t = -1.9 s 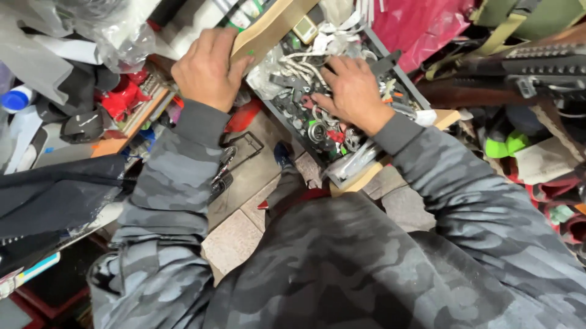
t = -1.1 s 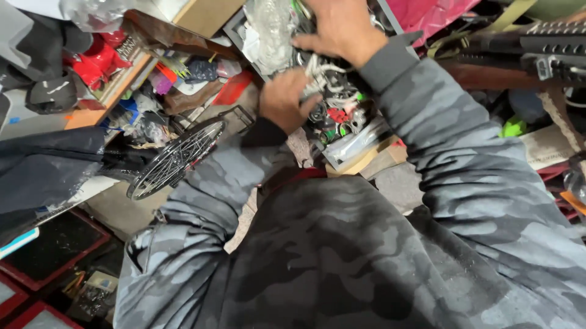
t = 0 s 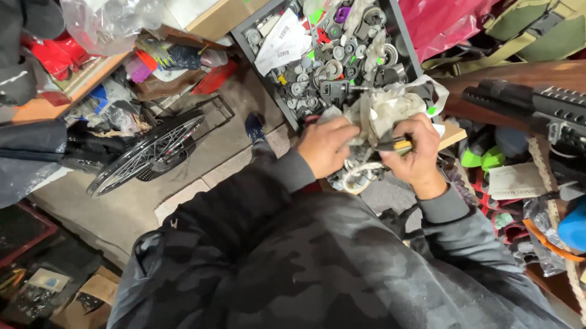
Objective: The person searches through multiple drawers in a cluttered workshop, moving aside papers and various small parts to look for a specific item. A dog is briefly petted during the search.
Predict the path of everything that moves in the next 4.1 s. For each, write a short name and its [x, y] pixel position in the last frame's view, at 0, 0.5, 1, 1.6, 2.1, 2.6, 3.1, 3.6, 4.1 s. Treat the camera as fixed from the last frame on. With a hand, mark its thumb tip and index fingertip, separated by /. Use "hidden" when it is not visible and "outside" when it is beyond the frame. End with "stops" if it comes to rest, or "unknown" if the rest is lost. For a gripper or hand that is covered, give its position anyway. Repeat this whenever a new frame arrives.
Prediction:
white paper slip: [278, 42] [278, 42] [309, 79] [305, 87] hidden hidden hidden [339, 74] [326, 105]
crumpled clear plastic bag: [341, 123] [357, 145] [338, 148] stops
crumpled beige plastic bag: [392, 111] [370, 117] [376, 108] [388, 147] stops
red part in wrapper with green sticker: hidden hidden hidden hidden [339, 69] [351, 96] [350, 94] [351, 102] [355, 99]
curved purple metal part: hidden hidden hidden hidden [363, 29] [340, 11] [369, 50] stops
flat beige plate: hidden hidden [297, 47] [291, 54] hidden hidden hidden [317, 99] hidden
left hand: [343, 147]/[355, 130] [345, 136]/[345, 132] [339, 108]/[342, 83] [336, 116]/[338, 98] [348, 88]/[334, 55] [355, 108]/[349, 87] [347, 89]/[343, 65] [358, 40]/[365, 8] [334, 73]/[330, 71]
right hand: [380, 148]/[396, 132] [359, 134]/[373, 111] [395, 109]/[396, 97] [305, 51]/[318, 1] [350, 91]/[357, 71] [339, 66]/[344, 26] [353, 89]/[357, 82] [360, 100]/[364, 92] [361, 99]/[362, 91]

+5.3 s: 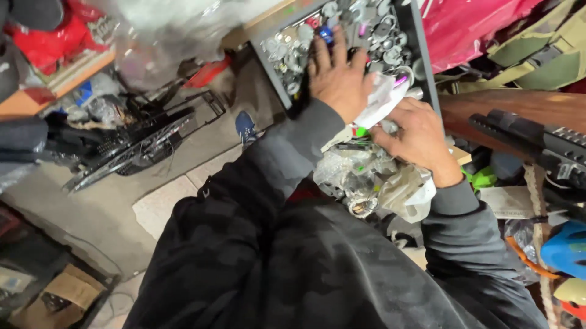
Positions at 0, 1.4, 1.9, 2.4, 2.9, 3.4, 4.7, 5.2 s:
white paper slip: [383, 99] [352, 132] [382, 132] [366, 136] [407, 125] [364, 120] hidden hidden
red part in wrapper with green sticker: [364, 132] [373, 131] [403, 112] [394, 105] [409, 99] [385, 67] hidden hidden
left hand: [373, 78]/[361, 46] [356, 87]/[335, 52] [388, 122]/[382, 76] [351, 106]/[337, 74] [387, 109]/[387, 90] [355, 142]/[359, 122] [288, 87]/[293, 82] [306, 72]/[309, 63]
right hand: [374, 135]/[373, 115] [374, 139]/[380, 122] [392, 118]/[395, 109] [394, 106]/[403, 101] [409, 97]/[417, 97] [391, 73]/[404, 65] [338, 111]/[336, 95] [357, 103]/[353, 88]

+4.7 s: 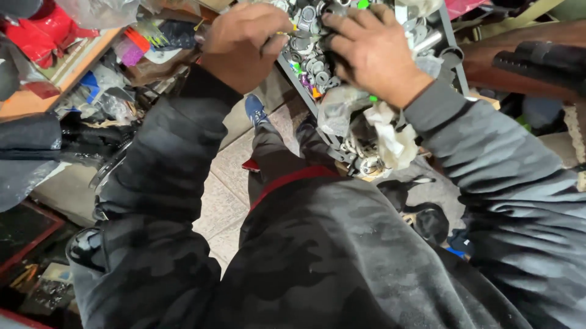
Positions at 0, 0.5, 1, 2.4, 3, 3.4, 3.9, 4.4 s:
left hand: [282, 40]/[286, 32] [304, 28]/[306, 17] outside [386, 36]/[400, 14] [392, 72]/[406, 53] [381, 16]/[393, 3] [385, 87]/[402, 79] [385, 29]/[389, 21]
right hand: [342, 64]/[338, 46] [361, 51]/[355, 33] unknown

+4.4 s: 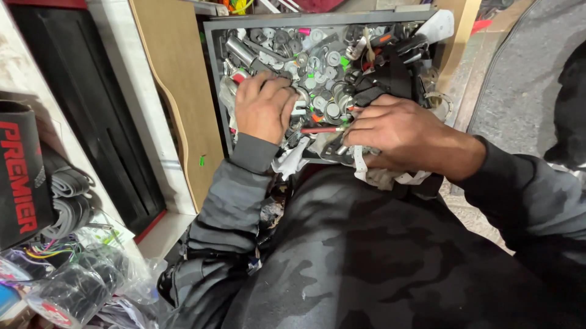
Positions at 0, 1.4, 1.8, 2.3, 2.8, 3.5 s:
crumpled beige plastic bag: [385, 175] [312, 146] [320, 174] [321, 174] [292, 177] [316, 185]
white cord bundle: hidden hidden hidden [368, 156] [409, 155] [409, 155]
white packet with green sticker: [436, 27] [436, 27] [375, 38] [298, 55] [249, 53] [283, 36]
left hand: [295, 99]/[292, 92] [327, 55]/[333, 38] [372, 96]/[362, 75] [311, 90]/[299, 88] [270, 72]/[248, 80] [358, 122]/[364, 104]
right hand: [369, 165]/[351, 144] [315, 163]/[320, 98] [307, 174]/[325, 152] [322, 165]/[334, 101] [273, 166]/[262, 123] [295, 168]/[287, 147]

